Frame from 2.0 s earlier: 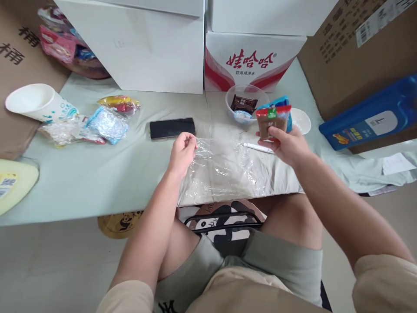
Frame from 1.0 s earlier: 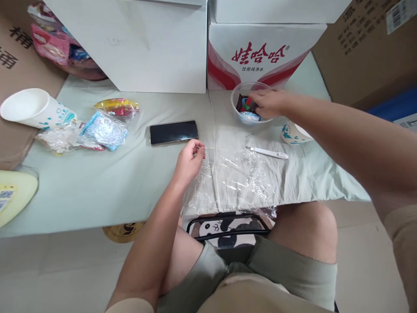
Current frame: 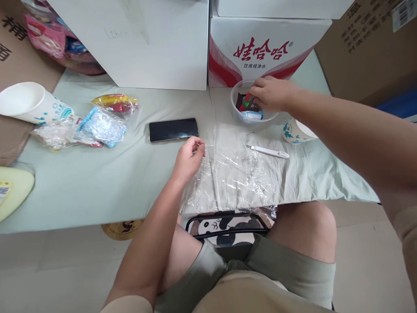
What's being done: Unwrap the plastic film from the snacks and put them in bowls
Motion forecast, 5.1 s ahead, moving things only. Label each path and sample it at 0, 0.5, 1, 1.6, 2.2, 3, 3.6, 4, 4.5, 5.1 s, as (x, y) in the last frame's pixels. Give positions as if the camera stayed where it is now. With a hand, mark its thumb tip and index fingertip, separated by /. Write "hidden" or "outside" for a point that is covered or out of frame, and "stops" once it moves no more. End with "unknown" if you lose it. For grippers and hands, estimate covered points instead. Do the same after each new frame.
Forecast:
clear plastic film sheet: (231, 180) (229, 180) (230, 181) (230, 180) (224, 170) (248, 163) (249, 171) (242, 170) (240, 169) (248, 171)
left hand: (203, 146)/(204, 148) (203, 146)/(203, 147) (203, 145)/(203, 147) (202, 145)/(202, 147) (196, 148)/(194, 138) (213, 171)/(215, 165) (217, 151)/(209, 161) (209, 151)/(207, 156) (210, 152)/(212, 154) (218, 150)/(212, 152)
right hand: (255, 102)/(248, 95) (258, 105)/(256, 101) (258, 102)/(254, 94) (244, 105)/(242, 97) (255, 208)/(243, 189) (289, 172)/(282, 178) (297, 165)/(286, 170) (279, 168)/(274, 170) (270, 170)/(265, 171) (287, 170)/(279, 177)

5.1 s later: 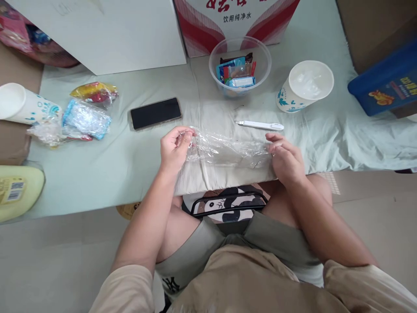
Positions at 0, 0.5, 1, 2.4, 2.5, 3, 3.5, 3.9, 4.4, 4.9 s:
clear plastic film sheet: (231, 150) (222, 165) (230, 155) (232, 155) (234, 154) (235, 150) (230, 147) (228, 146) (239, 174) (238, 181)
left hand: (193, 130)/(192, 133) (192, 132)/(187, 135) (190, 127)/(188, 131) (197, 135)/(197, 136) (197, 135)/(198, 137) (199, 134)/(197, 137) (202, 137)/(197, 136) (189, 134)/(190, 132) (208, 141)/(209, 134) (215, 138)/(208, 132)
right hand: (273, 144)/(267, 153) (273, 154)/(253, 162) (285, 138)/(272, 137) (270, 143)/(276, 133) (274, 142)/(274, 135) (276, 135)/(270, 133) (267, 130)/(264, 125) (262, 134)/(261, 127) (253, 145)/(249, 130) (230, 142)/(233, 149)

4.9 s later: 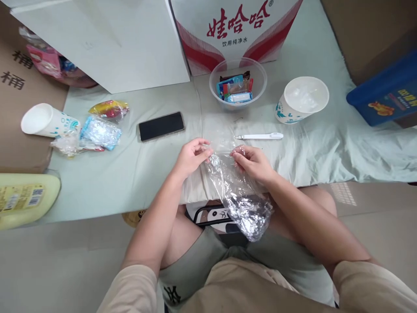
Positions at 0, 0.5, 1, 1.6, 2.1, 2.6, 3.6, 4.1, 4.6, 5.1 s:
clear plastic film sheet: (238, 191) (226, 176) (217, 178) (219, 180) (218, 180) (221, 179) (225, 174) (219, 168) (222, 155) (223, 150)
left hand: (216, 150)/(209, 144) (218, 150)/(220, 148) (222, 149)/(220, 154) (221, 151)/(218, 154) (214, 143)/(216, 149) (216, 149)/(222, 155) (216, 145)/(223, 152) (202, 138)/(212, 144) (217, 147)/(217, 147) (208, 155)/(209, 148)
right hand: (230, 154)/(233, 160) (231, 151)/(233, 151) (238, 147)/(242, 137) (247, 144)/(250, 146) (252, 141)/(248, 141) (245, 149)/(243, 154) (245, 141)/(248, 142) (227, 160)/(231, 163) (232, 139)/(233, 140) (236, 147)/(233, 141)

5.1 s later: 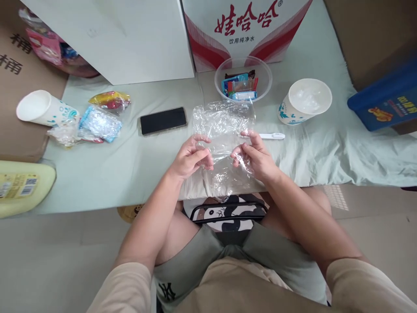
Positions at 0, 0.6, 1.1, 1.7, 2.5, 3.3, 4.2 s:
clear plastic film sheet: (225, 146) (225, 163) (226, 145) (229, 147) (226, 155) (232, 156) (235, 163)
left hand: (211, 150)/(211, 144) (212, 153)/(210, 141) (222, 148)/(224, 146) (216, 152)/(218, 144) (215, 160)/(216, 143) (236, 157)/(238, 148) (238, 157)/(231, 157)
right hand: (239, 144)/(236, 138) (235, 149)/(242, 129) (234, 147)/(236, 146) (238, 150)/(240, 141) (237, 156)/(243, 139) (236, 160)/(229, 163) (234, 157)/(236, 156)

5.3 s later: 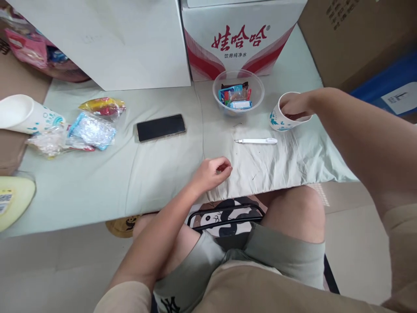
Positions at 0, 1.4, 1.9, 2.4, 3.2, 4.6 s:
light blue snack packet: (93, 130) (89, 141) (184, 135) (217, 155) (212, 143) (221, 160)
clear plastic film wrapper: (93, 130) (87, 142) (183, 136) (218, 155) (215, 142) (213, 156)
white utility knife: (257, 141) (257, 141) (257, 141) (257, 141) (223, 150) (256, 144)
left hand: (231, 168)/(229, 172) (86, 143)/(119, 150) (122, 140)/(138, 154) (220, 156)/(207, 137) (218, 155)/(202, 136) (201, 143)/(199, 149)

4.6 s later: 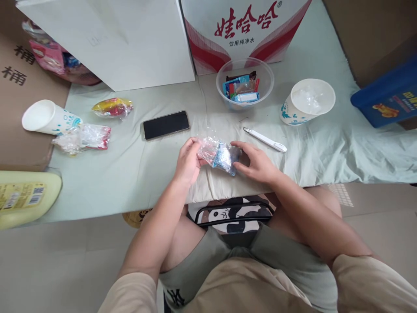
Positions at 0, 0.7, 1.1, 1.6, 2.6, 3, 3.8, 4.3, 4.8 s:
light blue snack packet: (225, 157) (225, 152) (228, 153) (227, 153) (289, 80) (242, 89) stops
clear plastic film wrapper: (216, 153) (227, 151) (229, 154) (229, 161) (216, 154) (223, 156) (216, 158) (214, 160) (224, 153)
left hand: (203, 140)/(201, 146) (191, 143)/(191, 134) (198, 155)/(198, 155) (211, 164)/(209, 148) (196, 143)/(194, 148) (199, 145)/(200, 150) (196, 142)/(196, 147) (176, 138)/(174, 134) (206, 170)/(207, 173)
right hand: (235, 163)/(228, 146) (264, 141)/(258, 139) (262, 144)/(255, 144) (249, 164)/(248, 169) (278, 98)/(292, 74) (242, 85)/(238, 79) (252, 101)/(247, 103) (252, 186)/(241, 172) (260, 176)/(251, 175)

